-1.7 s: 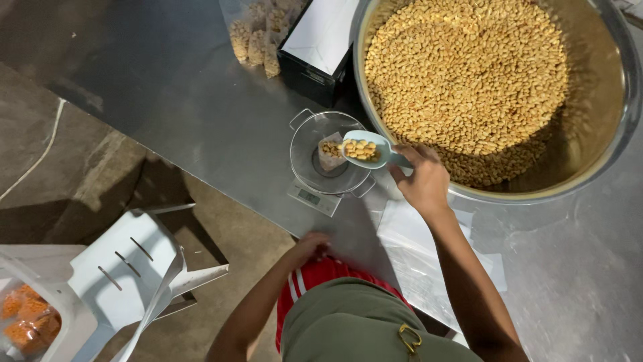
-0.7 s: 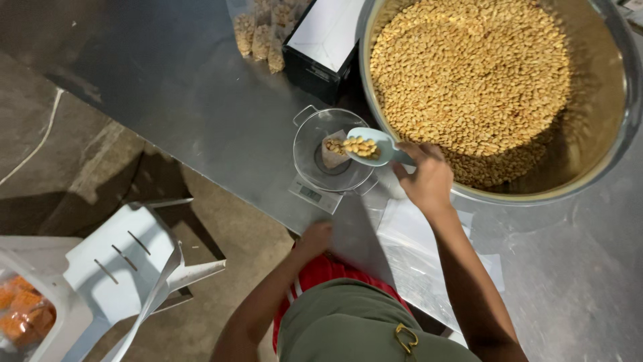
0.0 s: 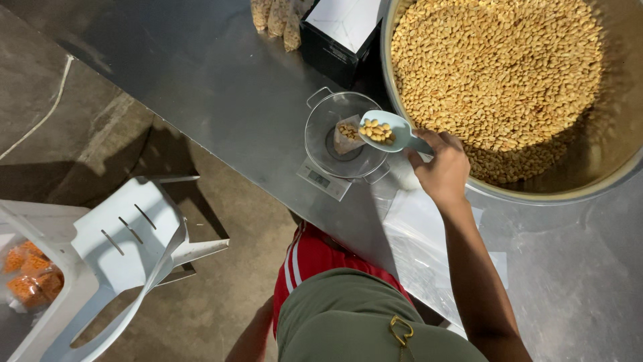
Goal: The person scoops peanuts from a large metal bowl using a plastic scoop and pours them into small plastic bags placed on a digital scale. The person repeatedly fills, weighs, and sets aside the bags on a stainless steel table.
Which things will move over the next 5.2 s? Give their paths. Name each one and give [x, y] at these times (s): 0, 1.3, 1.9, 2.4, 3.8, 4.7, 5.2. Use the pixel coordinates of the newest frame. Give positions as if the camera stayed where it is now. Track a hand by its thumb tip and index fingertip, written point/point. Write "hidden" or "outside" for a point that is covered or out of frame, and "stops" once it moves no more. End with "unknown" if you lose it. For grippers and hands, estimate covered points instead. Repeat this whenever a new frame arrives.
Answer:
light blue plastic scoop: [389, 132] [389, 136] [390, 135] [393, 136] [482, 147] stops
small clear bag of peanuts: [347, 136] [347, 136] [347, 136] [347, 136] [444, 157] [378, 138] [250, 112]
left hand: [294, 301]/[291, 303] [292, 286]/[288, 290] [291, 284]/[288, 289] [290, 282]/[287, 288] [430, 172]/[428, 166] [349, 114]/[346, 111] [244, 122]/[242, 127]
right hand: [406, 154]/[415, 134] [410, 156]/[416, 136] [410, 155]/[418, 136] [414, 156]/[423, 138] [430, 192]/[465, 137] [432, 163]/[439, 150] [439, 135]/[440, 142]

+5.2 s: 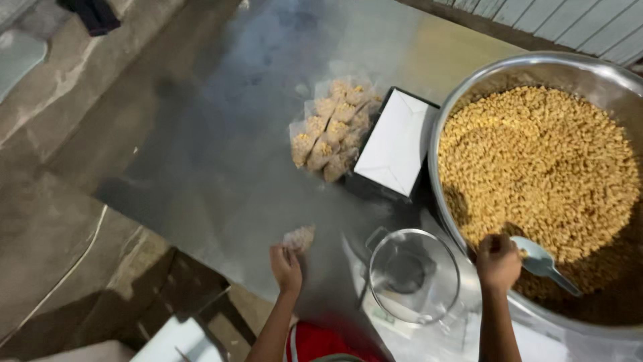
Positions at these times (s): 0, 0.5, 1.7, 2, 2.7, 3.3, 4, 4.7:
light blue plastic scoop: [537, 259] [537, 259] [537, 259] [537, 259] [522, 237] [473, 191] [562, 247] [571, 251]
small clear bag of peanuts: [298, 239] [271, 119] hidden hidden [312, 127] stops
small clear bag of peanuts: hidden hidden hidden hidden [484, 349] [437, 327] [437, 354] [413, 336]
left hand: [290, 244]/[288, 248] [268, 135]/[267, 133] [497, 349]/[498, 348] [520, 322]/[512, 313] [486, 355]/[485, 346] [439, 316]/[430, 299] [435, 346]/[433, 331] [402, 322]/[404, 308]
right hand: [487, 237]/[490, 242] [486, 246]/[487, 256] outside outside [522, 250]/[530, 228] [469, 209]/[474, 198] [543, 261]/[554, 253] [547, 267]/[558, 259]

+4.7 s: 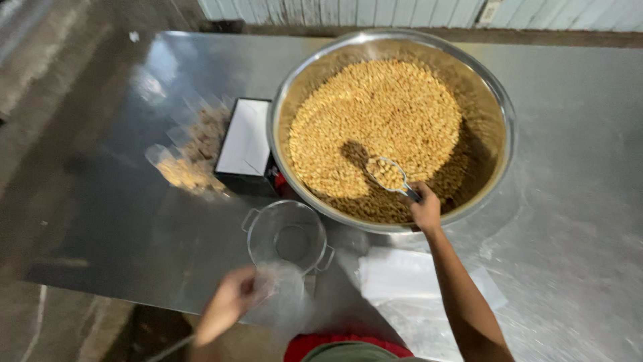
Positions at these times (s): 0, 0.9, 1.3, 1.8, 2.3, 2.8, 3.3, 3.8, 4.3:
light blue plastic scoop: [390, 176] [383, 159] [377, 144] [443, 123] [390, 145] [391, 151] [389, 146] [417, 106] [387, 180]
small clear bag of peanuts: [278, 292] [314, 170] [351, 163] [317, 170] [322, 173] [349, 167] [363, 165] [364, 163] [349, 165]
left hand: [264, 283]/[266, 272] [352, 176]/[350, 165] [341, 173]/[346, 156] [304, 178]/[310, 154] [311, 179]/[316, 155] [343, 174]/[345, 155] [361, 173]/[359, 150] [357, 171]/[360, 149] [336, 173]/[343, 150]
right hand: [400, 197]/[407, 187] [407, 177]/[406, 163] [418, 158]/[404, 147] [443, 153]/[447, 140] [407, 158]/[404, 160] [435, 160]/[426, 155] [426, 148]/[416, 145] [455, 126]/[450, 120] [404, 193]/[404, 187]

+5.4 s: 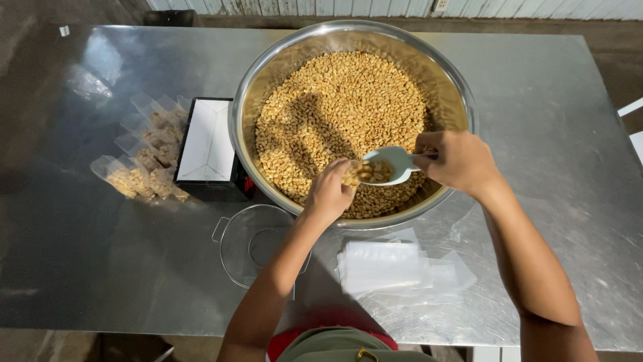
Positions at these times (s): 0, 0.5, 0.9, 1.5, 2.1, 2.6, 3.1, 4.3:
light blue plastic scoop: [389, 166] [404, 161] [373, 153] [362, 165] [364, 168] stops
small clear bag of peanuts: [352, 175] [351, 175] [338, 268] [329, 284] [304, 270] [265, 223] [261, 223] [251, 230]
left hand: [347, 185]/[347, 162] [344, 185]/[348, 158] [333, 281]/[330, 255] [329, 300]/[326, 274] [299, 282]/[301, 253] [260, 228]/[260, 209] [258, 225]/[259, 216] [220, 245]/[223, 238]
right hand: [414, 160]/[415, 152] [440, 161]/[434, 162] [396, 165]/[393, 169] [380, 172]/[387, 172] [382, 176]/[389, 175] stops

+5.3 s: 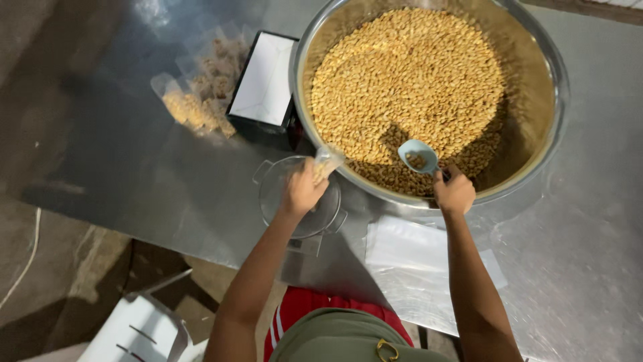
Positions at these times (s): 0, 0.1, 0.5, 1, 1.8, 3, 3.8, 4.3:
small clear bag of peanuts: [325, 165] [339, 152] [358, 144] [319, 161] [317, 177] [305, 198] [300, 201] [299, 190]
left hand: [324, 180]/[312, 165] [331, 173]/[321, 155] [340, 163]/[340, 148] [325, 174]/[312, 156] [317, 184]/[312, 173] [296, 201]/[293, 191] [298, 207]/[295, 203] [291, 195]/[289, 179]

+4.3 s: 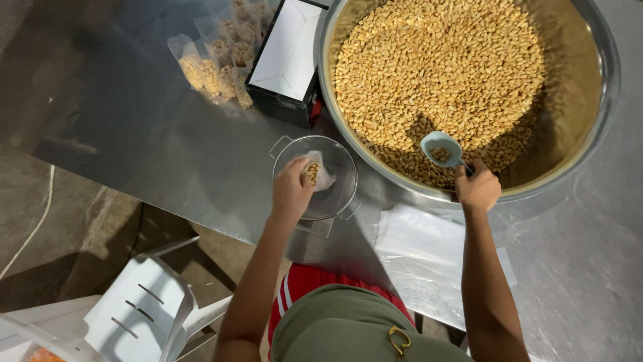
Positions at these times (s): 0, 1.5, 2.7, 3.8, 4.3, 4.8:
light blue plastic scoop: [443, 151] [440, 146] [441, 148] [413, 148] [337, 176] [335, 177]
left hand: [307, 177]/[307, 160] [319, 193]/[316, 185] [316, 172]/[318, 157] [248, 191]/[236, 175] [262, 194]/[254, 179] [267, 199]/[262, 186]
right hand: [460, 166]/[468, 167] [458, 161]/[467, 162] [458, 163]/[467, 165] [427, 180]/[436, 172] [359, 199]/[367, 180] [353, 199]/[359, 179]

